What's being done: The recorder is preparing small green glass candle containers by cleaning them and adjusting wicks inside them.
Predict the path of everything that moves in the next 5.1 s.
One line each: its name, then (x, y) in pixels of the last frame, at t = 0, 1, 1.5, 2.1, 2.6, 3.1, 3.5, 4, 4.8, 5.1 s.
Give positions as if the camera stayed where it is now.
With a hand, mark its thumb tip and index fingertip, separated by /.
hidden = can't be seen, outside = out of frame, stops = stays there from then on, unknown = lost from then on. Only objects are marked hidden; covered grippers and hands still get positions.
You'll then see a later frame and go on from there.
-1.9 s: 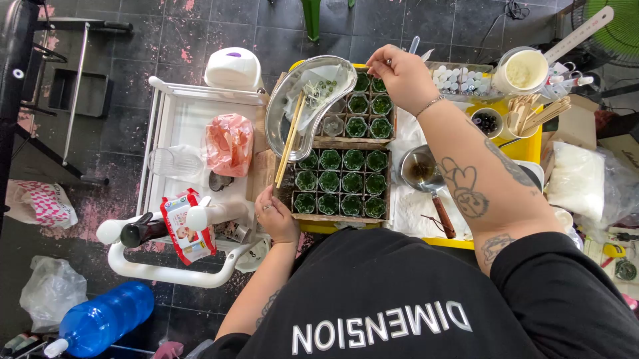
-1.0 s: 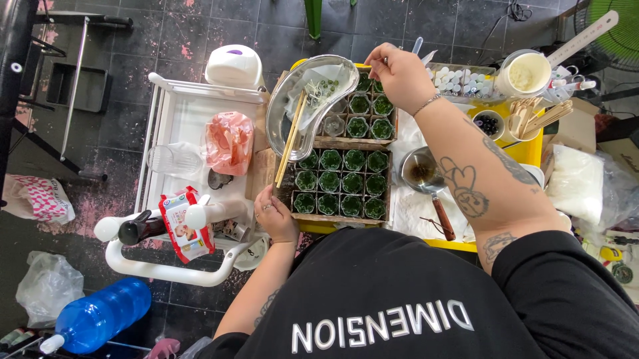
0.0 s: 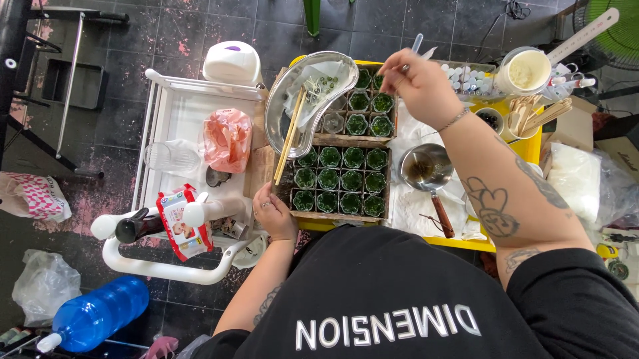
thin metal wick tool: (393, 77) (385, 64) (389, 58) (393, 55) (393, 59) (388, 69) (381, 80) (377, 90) (372, 99) (369, 94)
right hand: (389, 74)/(385, 74) (378, 66)/(374, 67) (382, 58)/(377, 59) (386, 50)/(382, 52) (387, 55)/(381, 59) (382, 69)/(376, 70) (375, 80)/(369, 77) (371, 93)/(365, 88) (364, 102)/(358, 96) (362, 97)/(357, 90)

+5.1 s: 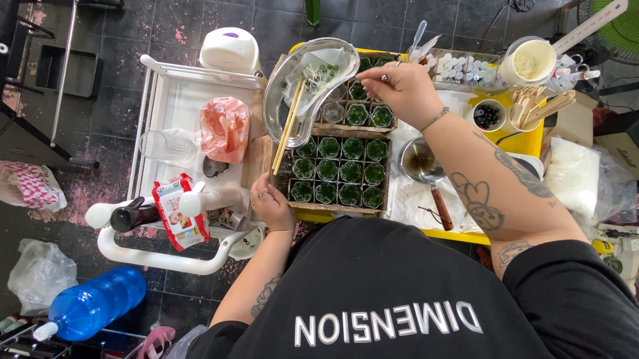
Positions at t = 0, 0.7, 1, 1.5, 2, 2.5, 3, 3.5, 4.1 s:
thin metal wick tool: (373, 82) (382, 73) (382, 74) (378, 95) (381, 105) (385, 85) (366, 80) (356, 70) (351, 85)
right hand: (366, 84)/(361, 77) (377, 69)/(369, 66) (378, 74)/(370, 68) (370, 98)/(364, 89) (373, 108)/(366, 101) (379, 85)/(372, 81) (361, 79)/(356, 81) (352, 68)/(351, 70) (347, 92)/(346, 88)

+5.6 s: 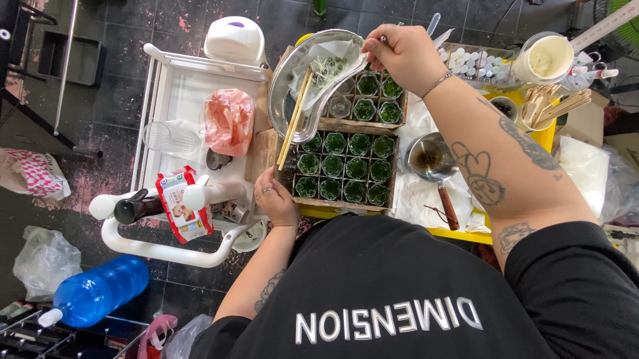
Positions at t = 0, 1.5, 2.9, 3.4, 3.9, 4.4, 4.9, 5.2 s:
thin metal wick tool: (375, 48) (392, 33) (380, 39) (376, 23) (381, 27) (396, 22) (400, 34) (396, 60)
right hand: (368, 42)/(365, 49) (391, 27)/(387, 36) (376, 39)/(374, 44) (371, 20)/(371, 28) (379, 25)/(377, 31) (392, 16)/(389, 25) (397, 31)/(393, 36) (393, 58)/(388, 61)

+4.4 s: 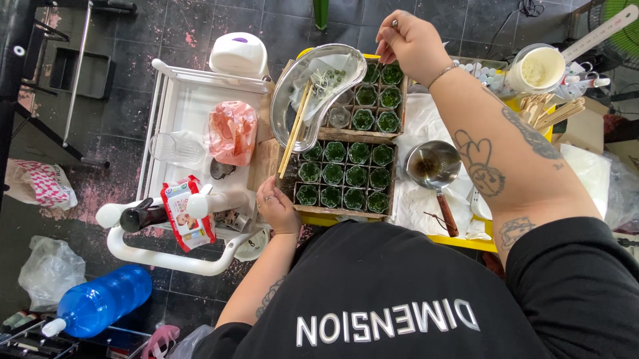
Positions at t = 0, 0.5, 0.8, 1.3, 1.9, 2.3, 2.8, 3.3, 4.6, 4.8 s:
thin metal wick tool: (388, 35) (392, 46) (390, 71) (412, 90) (383, 79) (384, 81) (387, 86) (375, 102) (440, 125) (416, 154)
right hand: (384, 30)/(382, 38) (390, 44)/(386, 49) (387, 70)/(382, 72) (409, 87)/(402, 85) (379, 82)/(377, 85) (381, 81)/(377, 85) (387, 86)/(383, 90) (374, 106)/(370, 107) (439, 121)/(433, 121) (420, 155)/(416, 154)

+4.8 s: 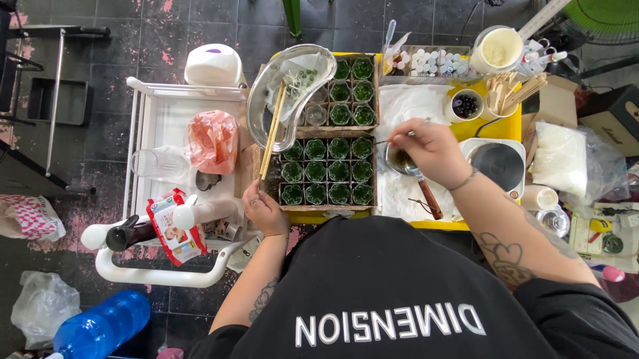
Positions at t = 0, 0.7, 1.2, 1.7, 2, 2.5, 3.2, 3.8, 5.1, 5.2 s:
thin metal wick tool: (393, 139) (374, 147) (378, 147) (372, 157) (375, 154) (388, 171) (374, 173) (373, 187) (384, 207) (377, 210)
right hand: (397, 140)/(393, 139) (376, 152)/(373, 151) (378, 149)/(377, 148) (371, 161)/(368, 158) (375, 157)/(372, 155) (390, 173)/(386, 171) (377, 176)/(373, 173) (374, 190)/(370, 186) (384, 212)/(379, 210) (378, 215)/(375, 214)

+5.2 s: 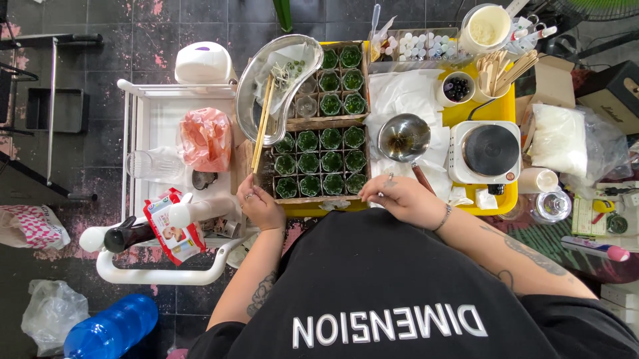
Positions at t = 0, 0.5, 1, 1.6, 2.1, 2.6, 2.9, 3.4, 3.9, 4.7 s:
thin metal wick tool: (369, 195) (374, 181) (379, 180) (376, 185) (388, 186) (335, 190) (333, 193) (324, 198) (333, 186) (374, 169)
left hand: (256, 186)/(251, 176) (256, 186)/(250, 175) (291, 198)/(257, 166) stops
right hand: (370, 201)/(368, 200) (374, 185)/(370, 184) (379, 185)/(376, 184) (378, 187)/(374, 185) (395, 184)/(388, 184) (337, 192)/(331, 190) (333, 196)/(328, 193) (326, 201)/(320, 198) (335, 191)/(329, 188) (373, 172)/(364, 174)

